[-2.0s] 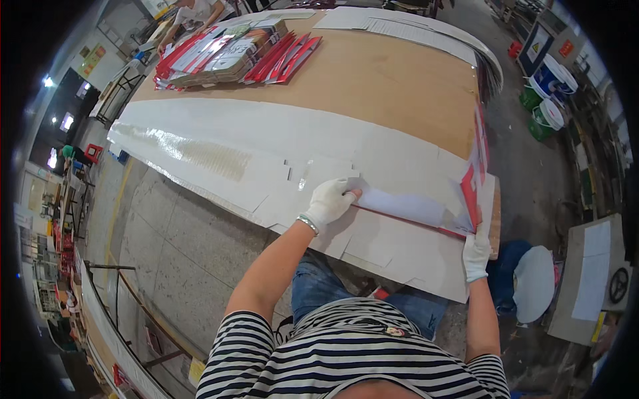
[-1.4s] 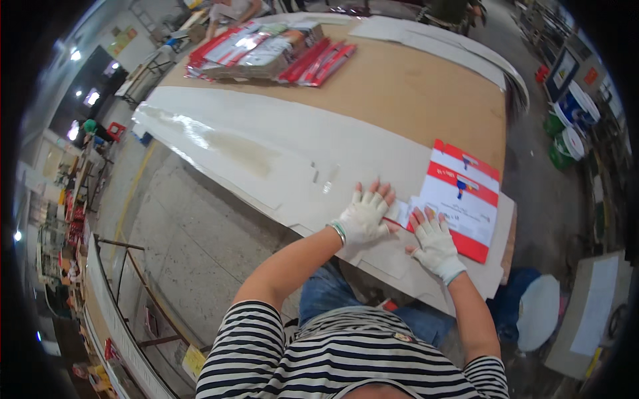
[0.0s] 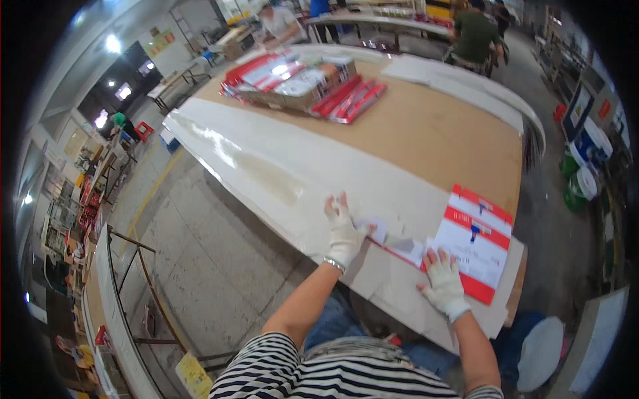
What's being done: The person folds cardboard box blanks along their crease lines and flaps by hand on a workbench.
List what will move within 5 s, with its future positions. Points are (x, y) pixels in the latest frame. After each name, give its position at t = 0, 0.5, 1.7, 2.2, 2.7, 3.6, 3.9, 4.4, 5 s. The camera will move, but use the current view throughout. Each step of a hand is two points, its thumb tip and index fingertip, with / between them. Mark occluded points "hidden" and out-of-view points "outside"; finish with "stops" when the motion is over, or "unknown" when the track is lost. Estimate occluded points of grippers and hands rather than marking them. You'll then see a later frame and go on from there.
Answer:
red and white cardboard box blank: (461, 245) (462, 243) (468, 247) (469, 245) (470, 241) (467, 250) (427, 186) (388, 134) (372, 102)
left hand: (372, 228)/(345, 194) (381, 225)/(377, 223) (407, 263)/(418, 237) (409, 261)/(418, 238) (422, 252)/(425, 230) (457, 248)/(464, 236) (450, 249)/(455, 224) (374, 254)/(377, 253) (373, 264)/(373, 262)
right hand: (418, 288)/(428, 256) (416, 287)/(425, 255) (440, 282)/(434, 263) (441, 286)/(434, 266) (445, 284)/(436, 263) (443, 309)/(439, 295) (458, 260)/(455, 254) (434, 161)/(439, 151) (425, 181)/(427, 163)

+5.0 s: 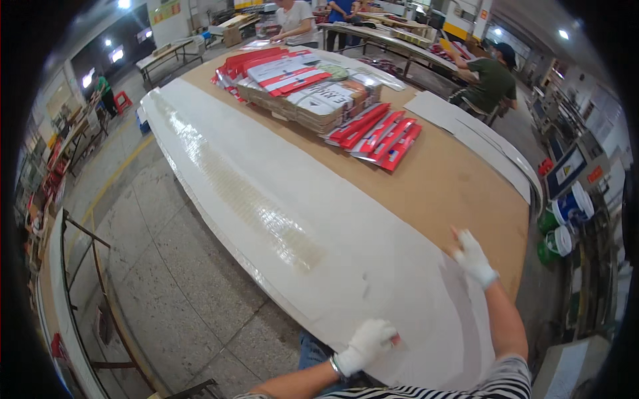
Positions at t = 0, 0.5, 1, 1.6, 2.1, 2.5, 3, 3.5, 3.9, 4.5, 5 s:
red and white cardboard box blank: (419, 329) (443, 353) (457, 354) (461, 339) (468, 351) (465, 358) (495, 354) (489, 341) (473, 350) (491, 353) (496, 357)
left hand: (393, 343)/(393, 341) (400, 328)/(391, 320) (420, 361)/(415, 333) (431, 349)/(433, 340) (440, 365)/(446, 357) (459, 362)/(457, 355) (447, 366)/(463, 340) (451, 351)/(466, 344) (451, 358)/(463, 349) (456, 361)/(472, 335) (463, 363)/(480, 349)
right hand: (451, 251)/(454, 230) outside/(482, 394) (474, 379)/(486, 361) (476, 367)/(486, 350) (488, 375)/(498, 362) (489, 371)/(496, 367) (516, 362)/(532, 349) (500, 367)/(521, 365) (488, 377)/(490, 375) (520, 366)/(537, 358) (485, 358)/(480, 350)

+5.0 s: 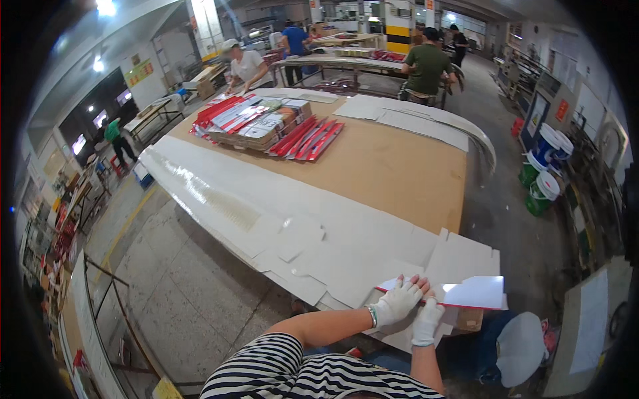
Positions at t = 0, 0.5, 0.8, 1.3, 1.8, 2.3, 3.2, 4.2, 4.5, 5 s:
red and white cardboard box blank: (439, 284) (400, 247) (417, 252) (421, 252) (424, 272) (413, 257) (400, 241) (409, 240) (416, 249) (416, 253)
left hand: (414, 302)/(426, 284) (403, 310)/(400, 281) (339, 284)/(345, 259) (338, 277)/(345, 272) (350, 266)/(350, 260) (366, 290)/(361, 252) (368, 277)/(361, 249) (330, 270)/(338, 253) (332, 271)/(343, 258) (312, 268)/(323, 256)
right hand: (432, 291)/(428, 286) (429, 283)/(424, 263) (455, 278)/(453, 253) (449, 299)/(448, 275) (453, 297)/(457, 272) (391, 306)/(389, 274) (369, 285)/(365, 258) (340, 261)/(341, 246) (345, 263)/(347, 252) (359, 279)/(360, 264)

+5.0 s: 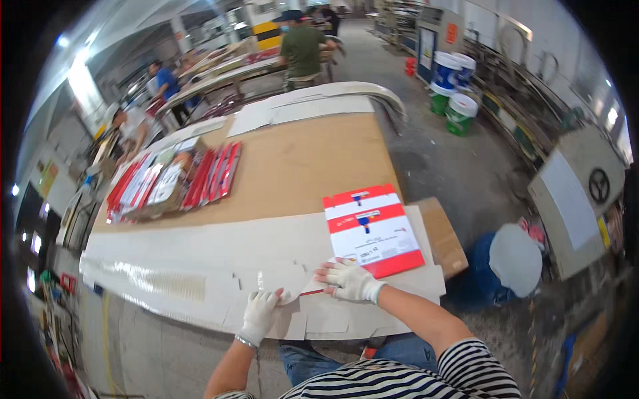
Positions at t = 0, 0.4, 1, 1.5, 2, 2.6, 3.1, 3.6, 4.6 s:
red and white cardboard box blank: (364, 239) (358, 246) (353, 248) (352, 253) (354, 250) (361, 251) (361, 248) stops
left hand: (278, 307)/(281, 292) (283, 294)/(263, 272) (273, 306)/(258, 305) (290, 290)/(284, 283) (302, 284)/(302, 259) (327, 293)/(322, 267) (329, 293)/(324, 269) unknown

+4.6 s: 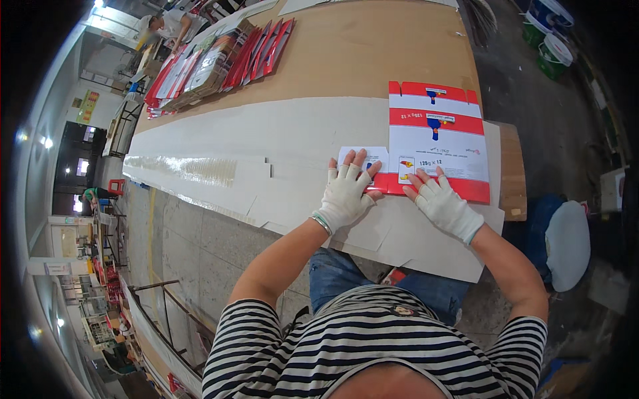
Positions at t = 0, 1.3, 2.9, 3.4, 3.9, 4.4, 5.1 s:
red and white cardboard box blank: (431, 147) (429, 145) (306, 34) (275, 50) stops
red and white cardboard box blank: hidden hidden hidden (377, 192) (397, 218) (413, 203) (411, 185)
left hand: (381, 195)/(377, 164) (396, 183)/(383, 159) (349, 215)/(352, 209) (338, 212)/(337, 208) (331, 212)/(318, 210) (383, 232)/(383, 203) (409, 193)/(401, 167)
right hand: (422, 204)/(409, 187) (429, 202)/(413, 186) (346, 37)/(348, 34) (413, 120)/(402, 96) (494, 271)/(496, 247) (515, 231)/(516, 224) (487, 207)/(487, 194)

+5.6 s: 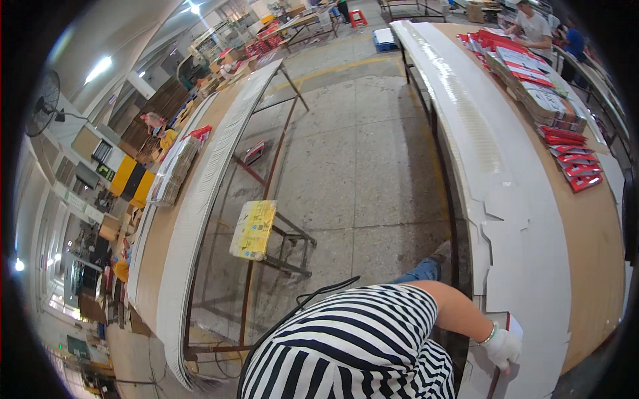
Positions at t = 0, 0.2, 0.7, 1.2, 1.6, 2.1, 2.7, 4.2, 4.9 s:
red and white cardboard box blank: (514, 354) (518, 363) (527, 372) (526, 382) (553, 322) (548, 349) (545, 357) (540, 344) (540, 348)
left hand: (498, 376)/(504, 366) (510, 373)/(514, 364) (503, 373)/(527, 359) (511, 370)/(524, 363) (500, 368)/(519, 347) (507, 284)/(513, 284) (514, 294)/(520, 288) (518, 276)/(528, 255) (506, 317)/(530, 307)
right hand: (513, 398)/(519, 395) (512, 397)/(518, 395) (510, 392)/(516, 392) (519, 377)/(524, 379) (534, 364)/(544, 355) (517, 397)/(536, 385) (508, 398)/(532, 387) (503, 352)/(519, 335) (506, 349)/(520, 332)

